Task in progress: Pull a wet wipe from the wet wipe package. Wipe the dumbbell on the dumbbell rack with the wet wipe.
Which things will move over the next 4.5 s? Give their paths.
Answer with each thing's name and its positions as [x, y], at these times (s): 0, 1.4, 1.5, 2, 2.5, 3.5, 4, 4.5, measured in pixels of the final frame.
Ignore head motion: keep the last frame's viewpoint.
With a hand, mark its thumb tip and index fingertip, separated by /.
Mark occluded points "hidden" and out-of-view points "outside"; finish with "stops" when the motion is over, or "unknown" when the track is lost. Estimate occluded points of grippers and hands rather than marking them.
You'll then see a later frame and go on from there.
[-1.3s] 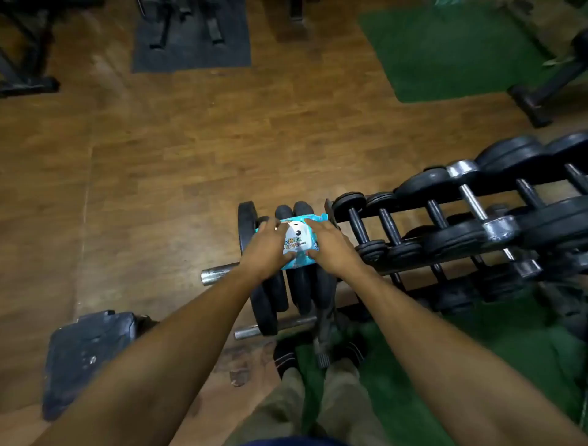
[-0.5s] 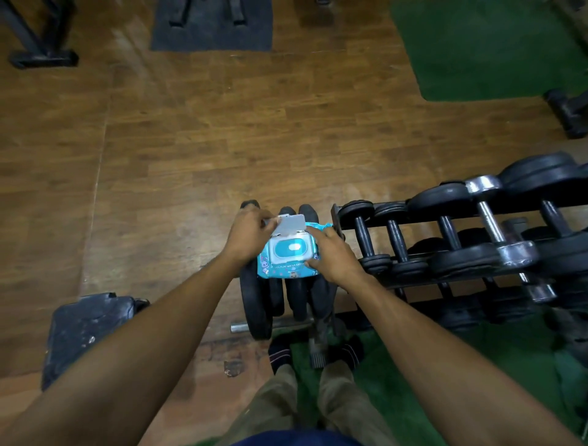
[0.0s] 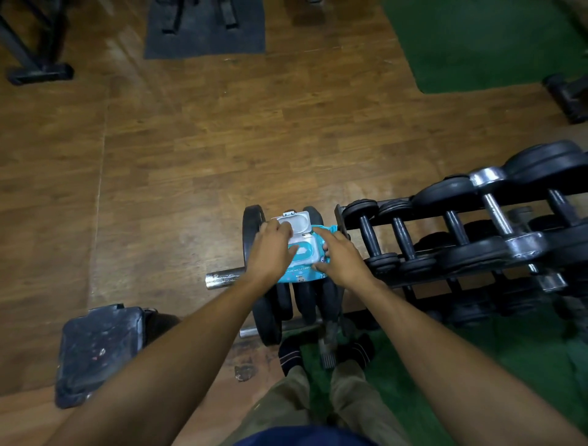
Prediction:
white wet wipe: hidden hidden [304, 245] [303, 244] [291, 226] [361, 267] [421, 260] [425, 242]
left hand: [294, 246]/[288, 239] [301, 252]/[299, 244] [301, 250]/[302, 249] [295, 244]/[297, 246] [263, 224]/[269, 223] [341, 271]/[340, 269] [415, 270]/[419, 265] [408, 284]/[406, 280]
right hand: [312, 269]/[314, 228] [313, 266]/[315, 228] [313, 266]/[315, 228] [313, 265]/[313, 228] [315, 263]/[312, 230] [363, 268]/[364, 263] [418, 259]/[430, 268] [433, 247]/[421, 233]

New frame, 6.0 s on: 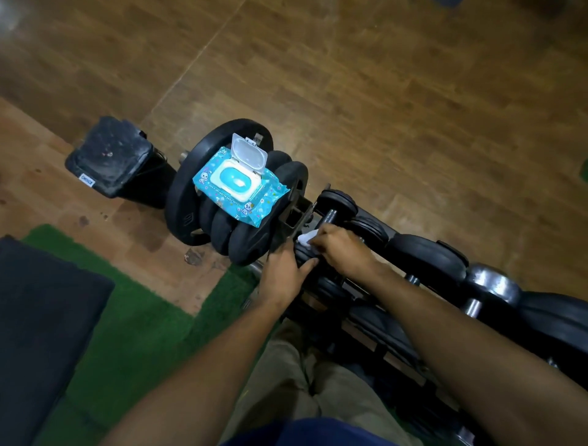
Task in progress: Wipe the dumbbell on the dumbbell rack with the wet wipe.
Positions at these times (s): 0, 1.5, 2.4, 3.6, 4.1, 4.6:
white wet wipe: [308, 238] [327, 210] [332, 229] [334, 238] [334, 230] [323, 247]
right hand: [322, 254]/[313, 249] [348, 230]/[332, 213] [335, 241]/[333, 240] [339, 247]/[333, 238] [334, 239]/[335, 228] [319, 253]/[334, 238]

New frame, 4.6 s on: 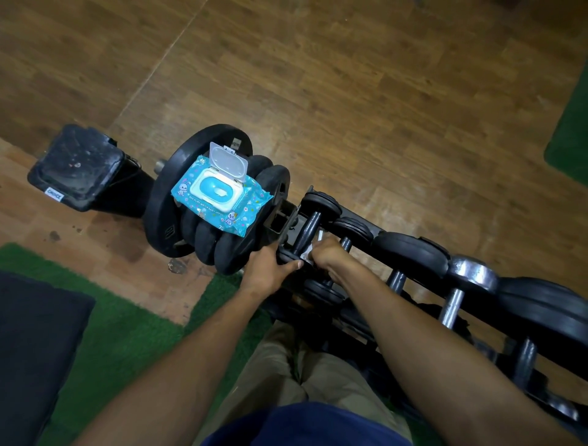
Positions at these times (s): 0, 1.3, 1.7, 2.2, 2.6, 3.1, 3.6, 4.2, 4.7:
white wet wipe: [311, 250] hidden hidden [314, 235] [309, 249] [318, 239] [321, 229] [314, 242] [330, 269]
left hand: [301, 261]/[287, 247] [303, 260]/[284, 248] [303, 262]/[285, 248] [304, 260]/[284, 239] [303, 260]/[285, 242] [303, 261]/[285, 242] [303, 262]/[285, 243] [303, 264]/[284, 246] [331, 298]/[306, 285]
right hand: [307, 257]/[320, 240] [300, 236]/[297, 238] [294, 246]/[286, 247] [327, 240]/[320, 248] [314, 251]/[303, 245] [317, 249]/[310, 233] [316, 242]/[320, 223] [314, 245]/[314, 241] [345, 273]/[328, 267]

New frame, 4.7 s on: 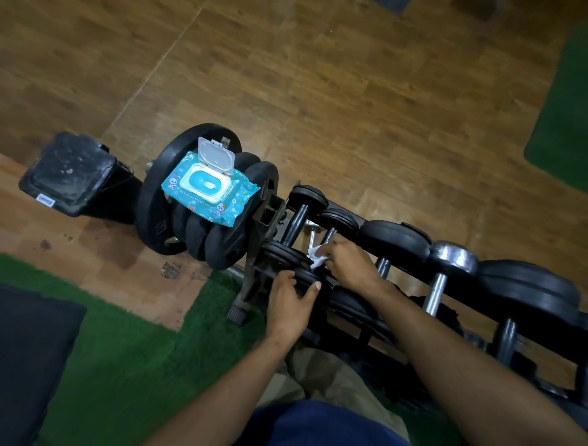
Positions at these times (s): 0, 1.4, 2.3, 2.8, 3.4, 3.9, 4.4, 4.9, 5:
white wet wipe: [317, 257] [316, 254] [341, 238] [338, 246] [336, 249] [325, 273] [333, 226] hidden hidden
left hand: [318, 283]/[294, 273] [319, 276]/[301, 293] [320, 275]/[297, 292] stops
right hand: [331, 260]/[314, 255] [326, 262]/[314, 258] [343, 248]/[337, 247] [339, 254]/[333, 249] [341, 253]/[332, 256] [330, 275]/[325, 278] [347, 239]/[342, 244] [316, 236]/[319, 237] [313, 246]/[318, 250]

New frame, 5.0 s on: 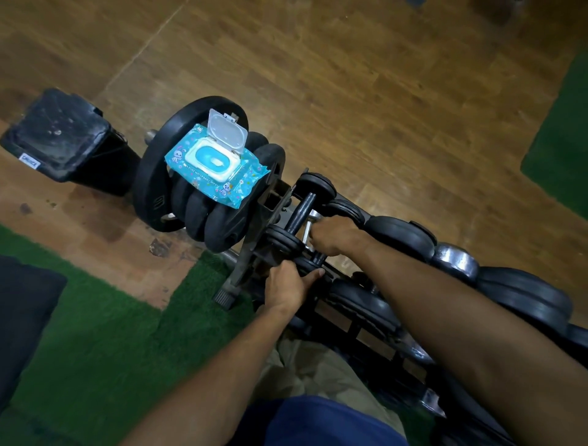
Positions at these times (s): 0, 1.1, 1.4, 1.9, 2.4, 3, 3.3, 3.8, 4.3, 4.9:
white wet wipe: hidden [326, 266] [342, 237] [355, 233] [384, 256] [372, 280] [374, 282] [377, 278] [387, 266] [396, 262]
left hand: [323, 267]/[296, 281] [323, 268]/[295, 282] [323, 267]/[294, 282] [327, 270]/[300, 283] [368, 297]/[343, 279] [387, 306]/[354, 270] [385, 307]/[354, 270] [388, 308]/[352, 266] [400, 308]/[350, 268] [401, 308]/[350, 268]
right hand: [318, 237]/[322, 241] [334, 265]/[326, 262] [341, 242]/[337, 231] [355, 242]/[357, 233] [384, 261]/[383, 258] [382, 285]/[371, 276] [385, 289]/[374, 281] [389, 282]/[374, 276] [399, 269]/[385, 260] [403, 272]/[397, 252]

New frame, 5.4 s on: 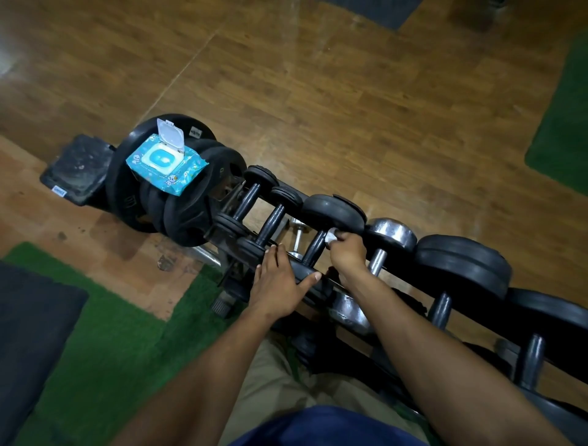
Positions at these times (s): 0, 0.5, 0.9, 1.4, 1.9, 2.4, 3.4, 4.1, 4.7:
white wet wipe: [332, 236] [324, 250] [317, 264] [314, 266] [329, 247] [318, 261] hidden [306, 261] [318, 265]
right hand: [336, 244]/[335, 233] [335, 254]/[326, 251] [322, 268]/[318, 266] [318, 271]/[319, 273] [330, 251]/[326, 243] [320, 264]/[325, 266] [309, 238]/[312, 239] [297, 256]/[312, 265] [321, 278]/[311, 273]

